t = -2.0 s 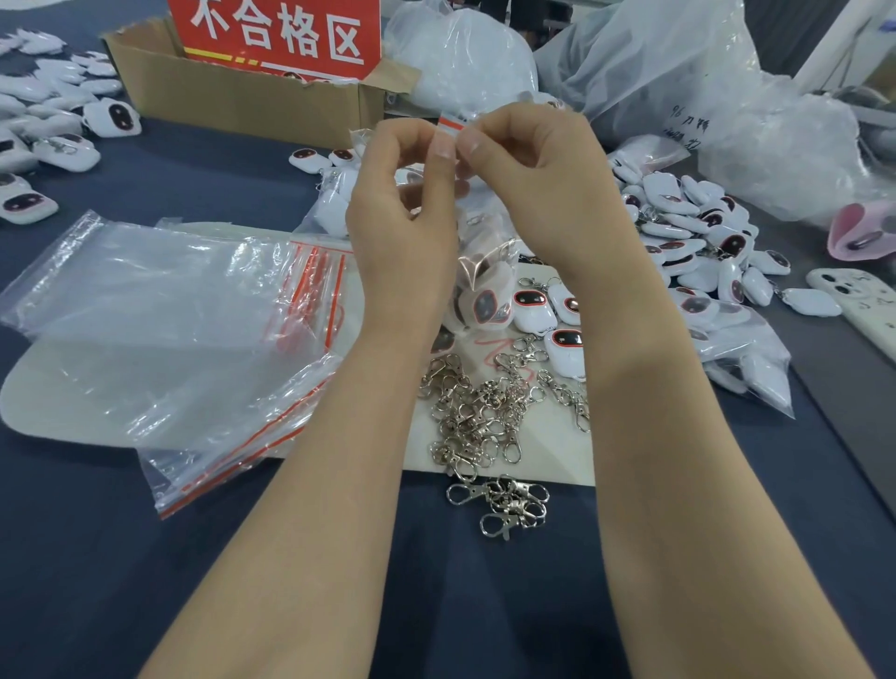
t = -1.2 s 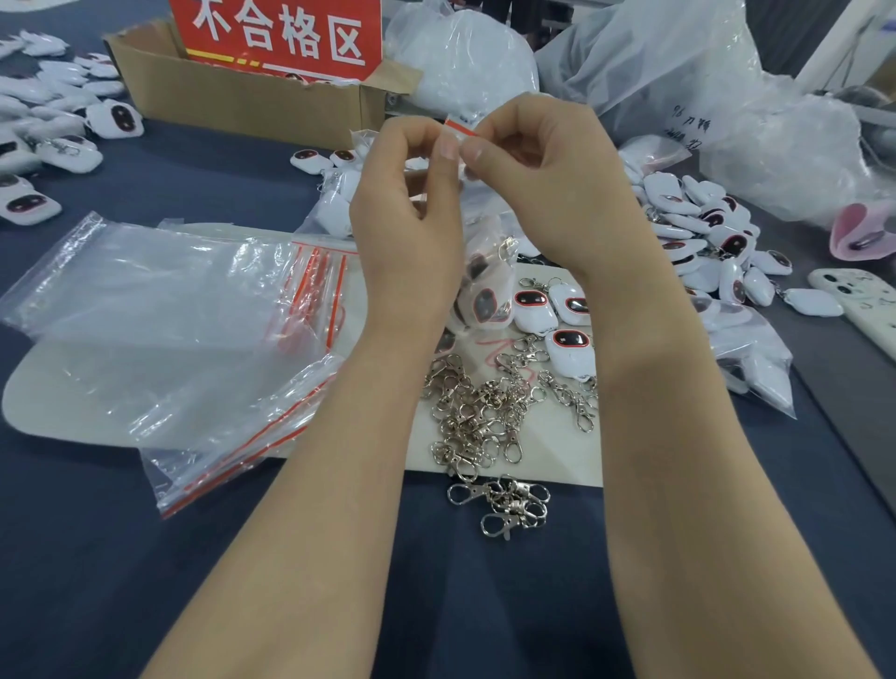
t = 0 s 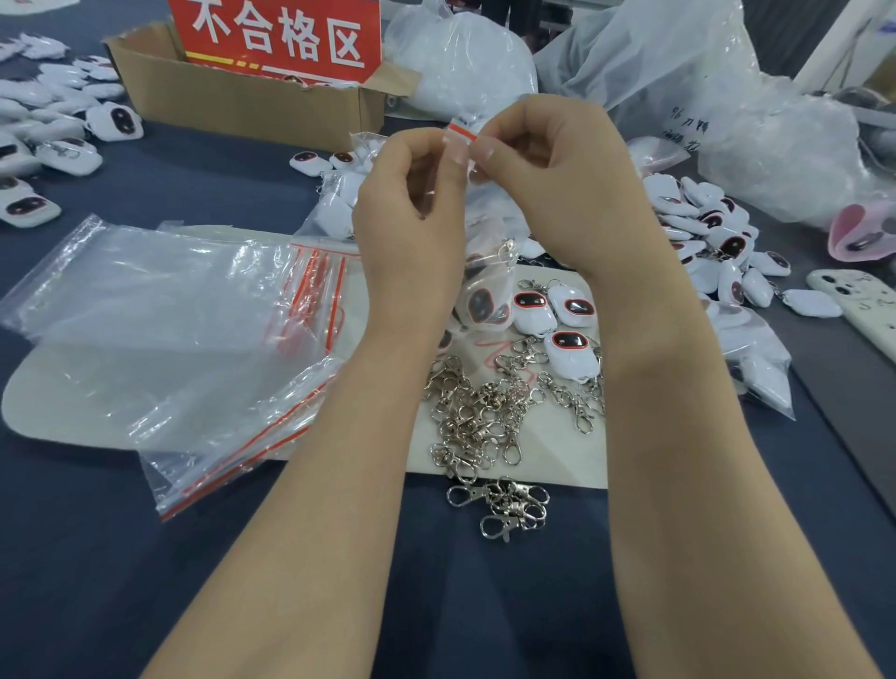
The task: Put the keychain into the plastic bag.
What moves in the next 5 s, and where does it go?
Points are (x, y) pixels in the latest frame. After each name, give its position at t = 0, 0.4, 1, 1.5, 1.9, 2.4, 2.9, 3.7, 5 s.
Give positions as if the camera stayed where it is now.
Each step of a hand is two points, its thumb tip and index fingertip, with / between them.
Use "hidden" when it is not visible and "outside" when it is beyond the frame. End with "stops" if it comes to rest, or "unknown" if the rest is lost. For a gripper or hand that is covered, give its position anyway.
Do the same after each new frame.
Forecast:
left hand: (449, 141)/(457, 151) (451, 152)/(464, 152) (442, 144)/(455, 148) (447, 142)/(457, 148) (450, 144)/(462, 147) (449, 145)/(466, 147) (448, 140)/(463, 147) (426, 147)/(435, 155) (457, 162)/(439, 146)
right hand: (476, 141)/(470, 154) (469, 157)/(470, 162) (455, 152)/(463, 162) (464, 148)/(470, 156) (466, 151)/(466, 159) (468, 147)/(467, 159) (466, 142)/(467, 152) (511, 168)/(507, 167) (472, 167)/(469, 178)

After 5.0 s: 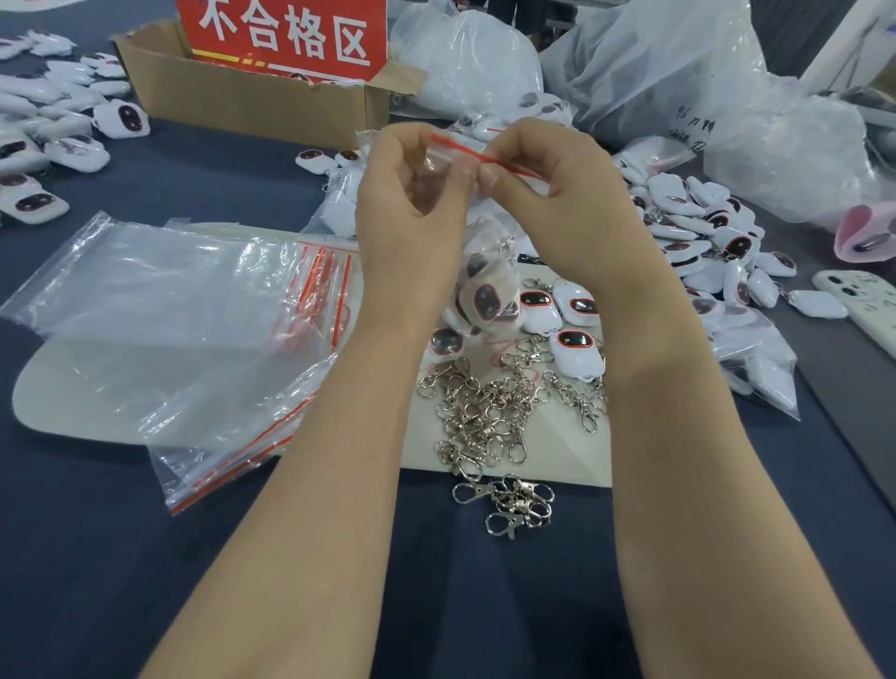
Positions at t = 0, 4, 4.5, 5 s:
clear zip bag full of keychains: (484, 252) (401, 152) stops
left hand: (466, 160)/(448, 145) (460, 246)/(461, 228) (464, 251)/(463, 256) (452, 253)/(465, 256)

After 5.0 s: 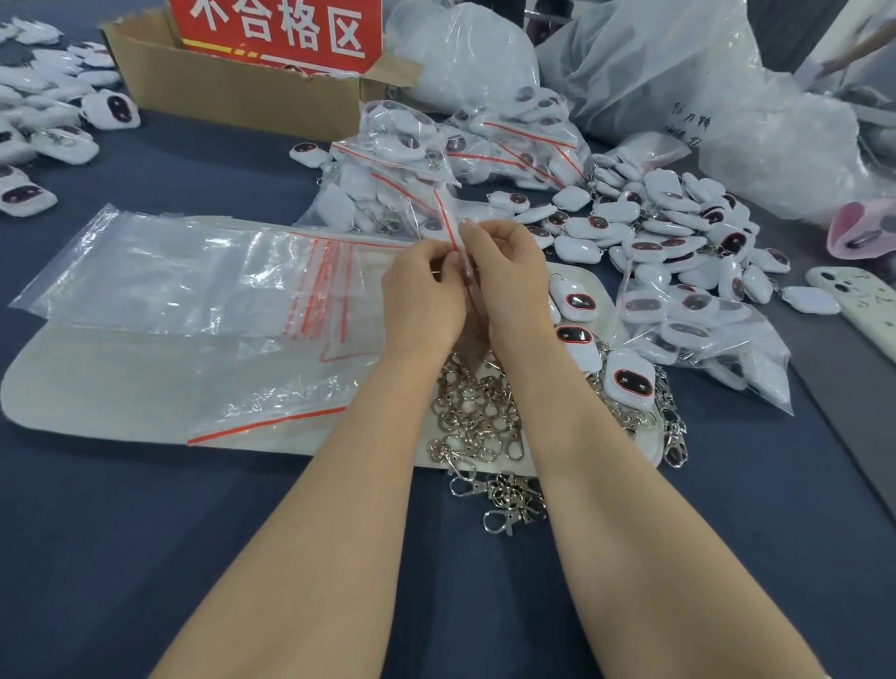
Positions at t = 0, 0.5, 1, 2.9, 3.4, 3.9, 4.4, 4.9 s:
clear zip bag with red seal: (459, 262) (457, 255) (451, 195) (383, 190) (373, 283) (366, 288) stops
white robot-face keychain: hidden hidden hidden hidden hidden hidden (555, 233) (520, 233)
left hand: (448, 248)/(461, 250) (466, 244)/(469, 259) (425, 192)/(430, 196) (421, 177)/(308, 158) (483, 289)/(450, 236) (469, 288)/(446, 253) (474, 282)/(446, 255) (475, 282)/(447, 256)
right hand: (468, 224)/(461, 237) (478, 226)/(471, 241) (490, 205)/(495, 202) (532, 152)/(465, 180) (532, 245)/(516, 241) (505, 237)/(536, 233) (555, 225)/(554, 201) (540, 217)/(532, 249)

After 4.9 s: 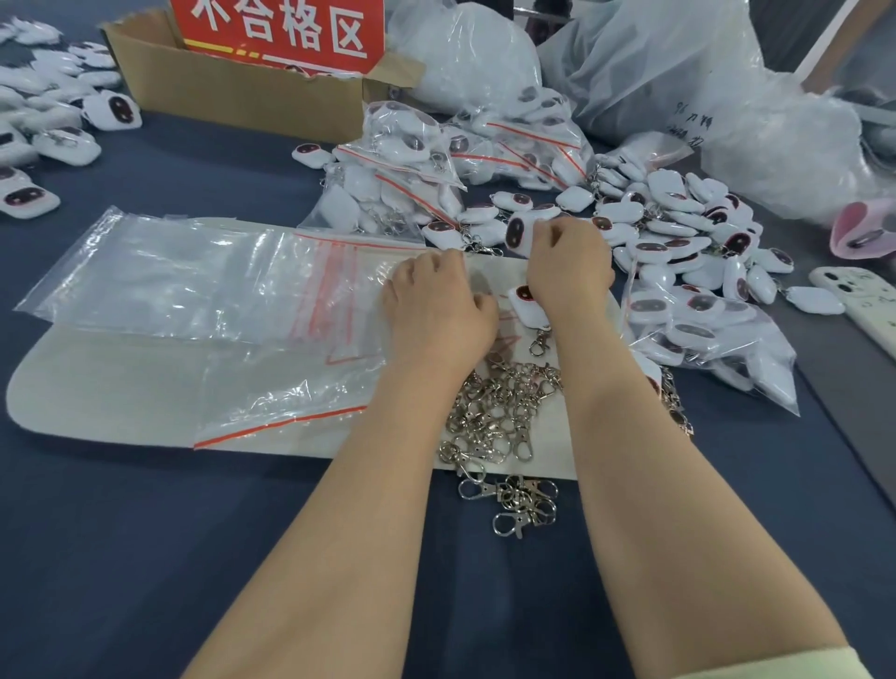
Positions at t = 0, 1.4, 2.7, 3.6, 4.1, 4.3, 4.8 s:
clear zip bag with red seal: (371, 294) (370, 293) (365, 295) (370, 288) (348, 293) stops
white robot-face keychain: (525, 234) (499, 246) (486, 233) hidden hidden hidden hidden
left hand: (480, 283)/(452, 257) (471, 284)/(445, 251) (465, 281)/(435, 259) (468, 243)/(464, 230) (435, 226)/(435, 221) (433, 244)/(429, 235) (439, 244)/(433, 236)
right hand: (545, 218)/(537, 249) (481, 244)/(482, 238) (481, 237)/(491, 223) (475, 247)/(466, 246) (526, 241)/(488, 235) (467, 280)/(440, 258) (470, 230)/(482, 221)

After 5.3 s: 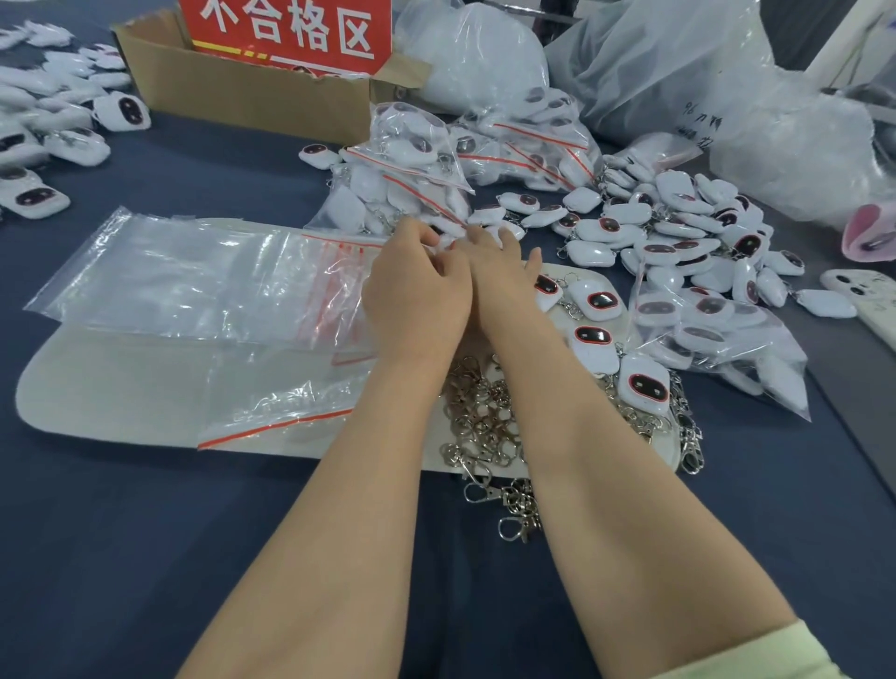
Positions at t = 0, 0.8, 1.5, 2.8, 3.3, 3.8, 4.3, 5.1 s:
clear zip bag with red seal: (354, 294) (366, 293) (367, 291) (367, 291) (367, 291) (368, 291) (367, 291) (367, 277)
white robot-face keychain: hidden (536, 235) (525, 239) (514, 239) (508, 236) (501, 232) (474, 206) (358, 302)
left hand: (441, 249)/(438, 238) (462, 260)/(457, 250) (466, 259)/(462, 249) (467, 257)/(461, 251) (469, 251)/(460, 248) (469, 253)/(463, 250) (463, 248)/(452, 238) (455, 218)/(459, 208)
right hand: (444, 260)/(450, 245) (537, 208)/(523, 231) (507, 225)/(501, 229) (495, 228)/(490, 226) (507, 220)/(491, 220) (485, 245)/(474, 223) (463, 212)/(477, 211) (473, 268)/(443, 257)

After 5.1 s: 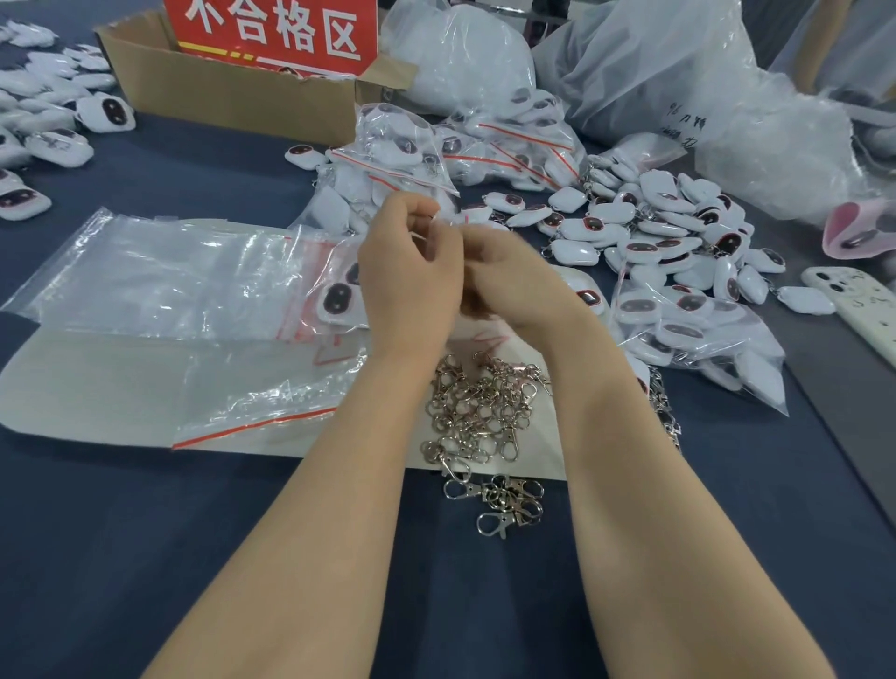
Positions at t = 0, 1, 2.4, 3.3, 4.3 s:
white robot-face keychain: hidden (481, 232) (517, 219) (492, 234) (490, 239)
left hand: (437, 218)/(440, 208) (451, 254)/(443, 249) (456, 264)/(444, 254) stops
right hand: (456, 268)/(425, 257) (474, 261)/(466, 250) (506, 221)/(511, 223) (490, 221)/(475, 221) (477, 229)/(470, 227)

